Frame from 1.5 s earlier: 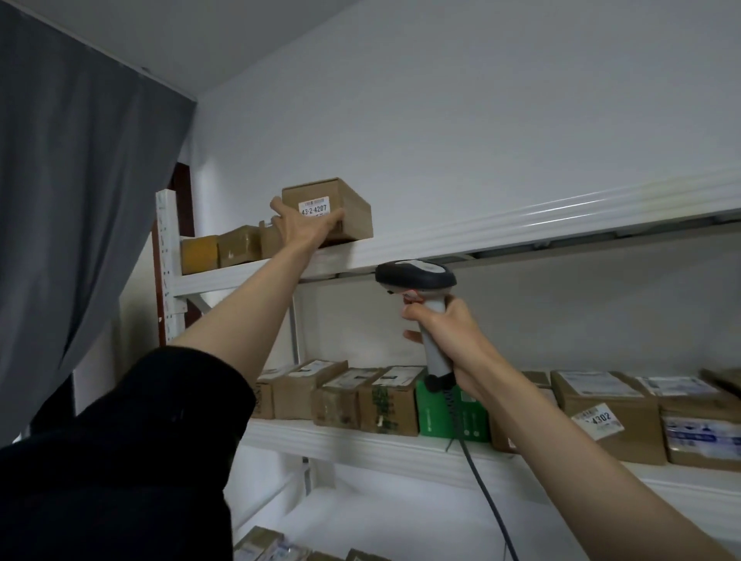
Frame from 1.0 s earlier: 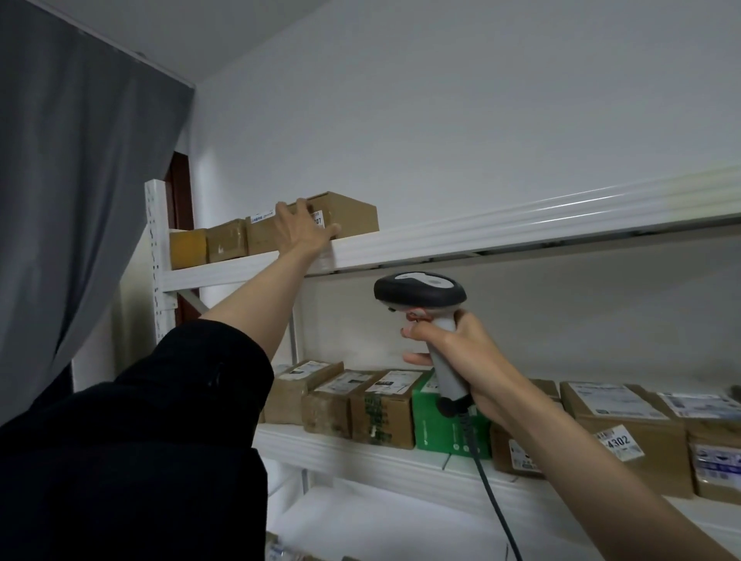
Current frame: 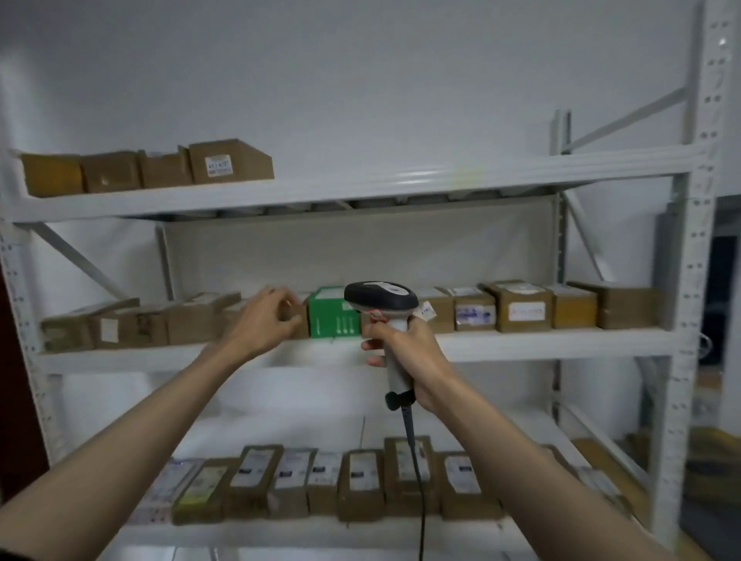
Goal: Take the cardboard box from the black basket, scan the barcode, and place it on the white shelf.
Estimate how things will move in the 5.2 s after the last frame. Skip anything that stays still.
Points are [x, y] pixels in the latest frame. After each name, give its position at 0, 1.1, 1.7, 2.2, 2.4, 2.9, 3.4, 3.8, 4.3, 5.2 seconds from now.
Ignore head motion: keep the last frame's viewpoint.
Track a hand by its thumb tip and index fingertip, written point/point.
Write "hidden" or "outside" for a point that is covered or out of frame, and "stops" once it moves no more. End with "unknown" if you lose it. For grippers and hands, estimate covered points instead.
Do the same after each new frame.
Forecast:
black and gray barcode scanner: [389, 323] outside outside outside outside outside outside outside outside outside
left hand: [298, 319]/[297, 310] outside outside outside outside outside outside outside outside outside
right hand: [367, 328]/[372, 316] outside outside outside outside outside outside outside outside outside

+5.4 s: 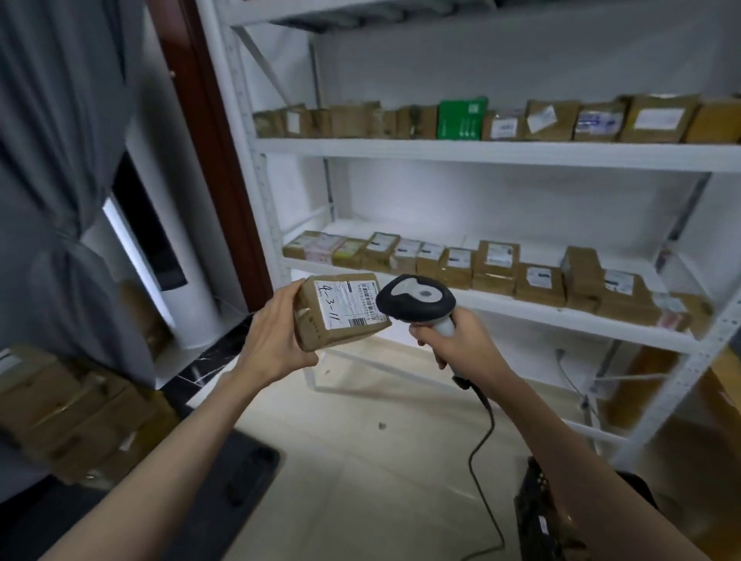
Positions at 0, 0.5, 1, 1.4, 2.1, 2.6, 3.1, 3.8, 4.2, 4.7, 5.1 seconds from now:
black and gray barcode scanner: [426, 312] [363, 316] [384, 288] [437, 182] outside outside outside outside [509, 10] [568, 93] [701, 266]
cardboard box with handwritten 4-3-11 label: [340, 310] [288, 280] [315, 265] [360, 183] outside outside outside outside outside hidden hidden
left hand: [316, 360]/[305, 282] [251, 318]/[262, 240] [276, 298]/[287, 226] [334, 231]/[325, 153] [419, 4]/outside outside outside outside outside [499, 98]/[497, 91] [597, 238]/[600, 230]
right hand: [414, 328]/[419, 324] [373, 332]/[370, 315] [394, 302]/[390, 284] [439, 203]/[439, 181] outside outside outside outside [494, 17]/[495, 15] [551, 100]/[555, 99] [679, 265]/[681, 269]

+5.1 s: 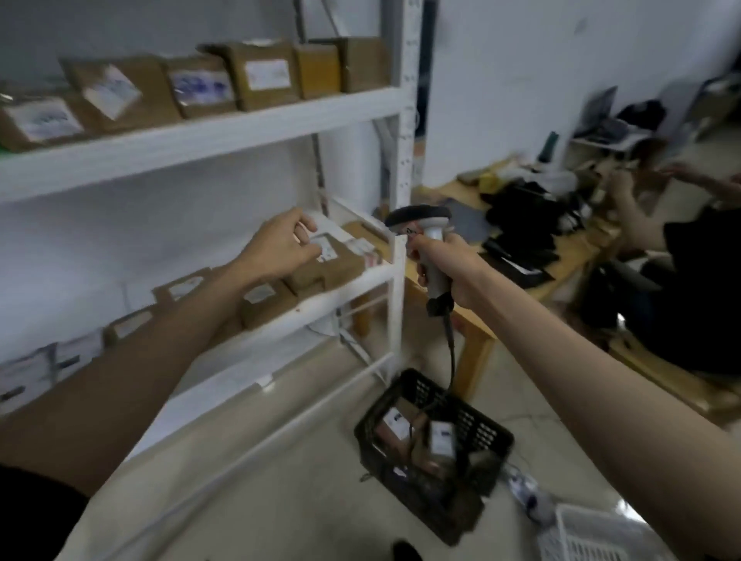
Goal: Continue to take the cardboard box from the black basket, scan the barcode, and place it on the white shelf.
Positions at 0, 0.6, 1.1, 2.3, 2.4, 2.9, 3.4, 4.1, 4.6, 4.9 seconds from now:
black and gray barcode scanner: [426, 239] [501, 340] [461, 406] [424, 427] [429, 428] [448, 405] [447, 363] [322, 362] [161, 466] [55, 522]
cardboard box with red print: [399, 425] [399, 425] [399, 425] [408, 426] [411, 425] [425, 401] [402, 369] [179, 397] outside outside
left hand: [318, 249]/[313, 236] [439, 346]/[437, 341] [419, 408]/[418, 409] [403, 431]/[392, 425] [403, 431]/[393, 422] [415, 400]/[401, 395] [394, 374]/[374, 379] [163, 480]/[84, 449] outside unknown
right hand: [410, 246]/[412, 249] [491, 343]/[492, 343] [452, 412]/[454, 411] [413, 433]/[413, 431] [419, 433]/[418, 430] [435, 413]/[436, 407] [436, 377]/[430, 368] [327, 395]/[331, 391] [210, 492]/[141, 498] outside/[72, 560]

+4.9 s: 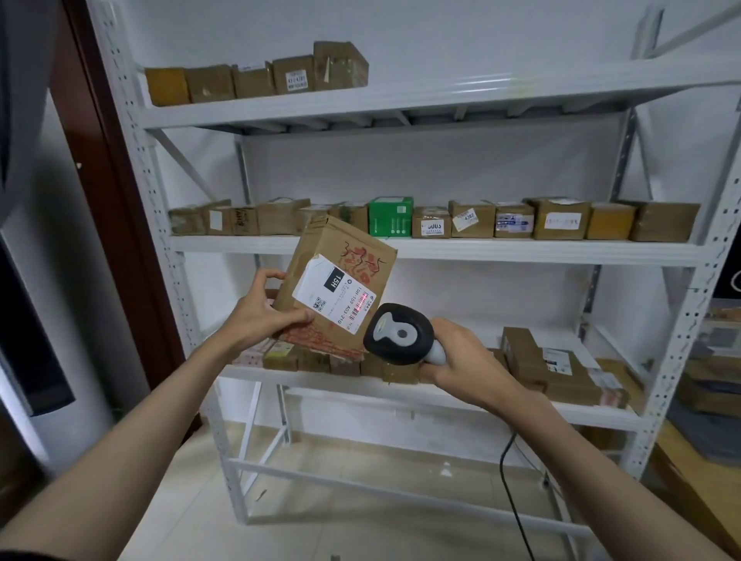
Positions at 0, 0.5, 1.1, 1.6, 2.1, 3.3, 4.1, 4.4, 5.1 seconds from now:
black and gray barcode scanner: [409, 339] [414, 231] [477, 63] [496, 50] [495, 62] [484, 88] [493, 110] [489, 190] [632, 512]
cardboard box with red print: [337, 287] [347, 218] [400, 34] [430, 43] [427, 46] [404, 57] [386, 62] [386, 62] hidden
left hand: [314, 314]/[291, 276] [328, 241]/[299, 212] [386, 38]/[353, 43] outside/[401, 30] [420, 24]/[401, 3] [442, 77]/[434, 32] [410, 76]/[404, 66] [418, 179]/[414, 175] [520, 483]/[519, 475]
right hand: [412, 370]/[408, 349] [415, 262]/[414, 241] [458, 89]/[454, 75] [477, 67]/[470, 58] [477, 79]/[476, 72] [471, 100]/[464, 103] [475, 123]/[470, 112] [470, 199]/[466, 191] [605, 515]/[607, 508]

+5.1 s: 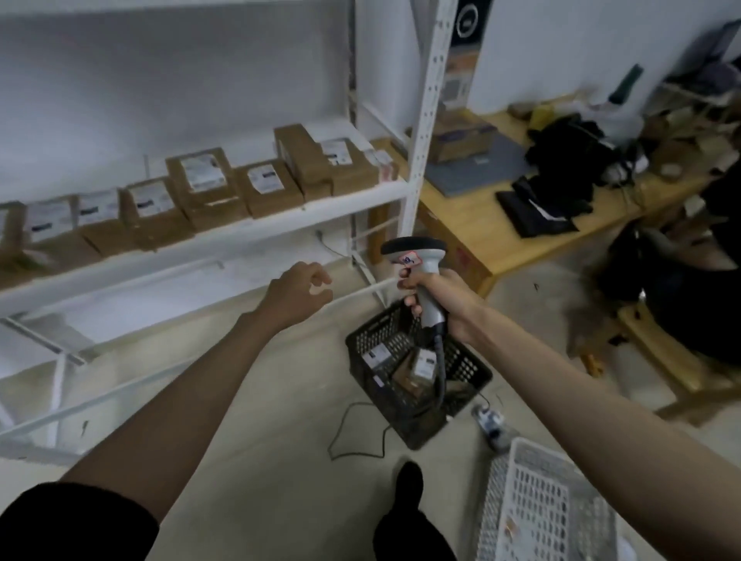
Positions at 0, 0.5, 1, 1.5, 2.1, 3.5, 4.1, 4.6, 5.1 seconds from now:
black and gray barcode scanner: [421, 272] [500, 333] [509, 353] [492, 395] [475, 411] [482, 340] [400, 340] [316, 278] [202, 191]
flat cardboard box with white and yellow label: hidden hidden [461, 383] [461, 383] [461, 383] [431, 334] [332, 340] [216, 281] outside
left hand: [331, 294]/[327, 287] [424, 338]/[423, 335] [446, 341]/[443, 339] [441, 376]/[441, 374] [447, 393]/[449, 394] [412, 333]/[404, 315] [307, 415]/[314, 384] [214, 371]/[168, 314] [54, 339]/outside
right hand: [404, 286]/[404, 278] [484, 343]/[485, 336] [499, 357]/[496, 356] [482, 396]/[483, 391] [463, 408]/[465, 407] [466, 345]/[466, 341] [366, 345]/[368, 331] [268, 312]/[278, 280] [212, 240]/[209, 212]

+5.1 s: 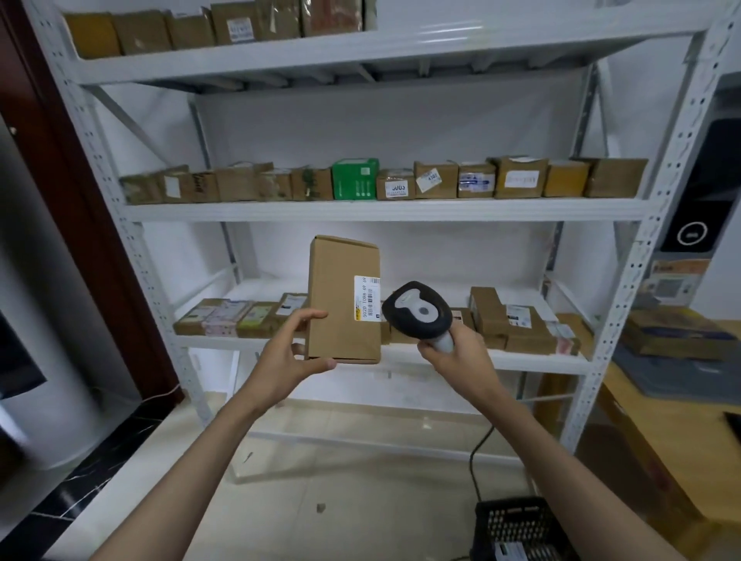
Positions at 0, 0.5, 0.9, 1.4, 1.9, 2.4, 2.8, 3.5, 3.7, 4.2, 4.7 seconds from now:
black and gray barcode scanner: [424, 319] [390, 318] [396, 312] [431, 209] [471, 71] [465, 10] [456, 16] [469, 26] [473, 24] [493, 39] [585, 191]
flat cardboard box with white and yellow label: [345, 300] [324, 290] [332, 283] [371, 192] [396, 69] outside [408, 1] [411, 18] [406, 18] [386, 20] hidden
left hand: [337, 364]/[326, 313] [309, 354]/[304, 308] [313, 348]/[310, 304] [361, 257]/[349, 208] [388, 133]/[372, 84] [401, 44]/outside [401, 13]/outside [415, 20]/[419, 19] [416, 20]/[411, 39] [433, 29]/[434, 20] [510, 182]/[516, 181]
right hand: [418, 345]/[423, 330] [400, 331]/[395, 308] [409, 324]/[407, 308] [427, 237]/[431, 212] [454, 109]/[463, 79] [444, 39]/[453, 9] [439, 38]/[441, 20] [450, 45]/[454, 24] [454, 44]/[458, 21] [474, 60]/[477, 44] [561, 202]/[556, 200]

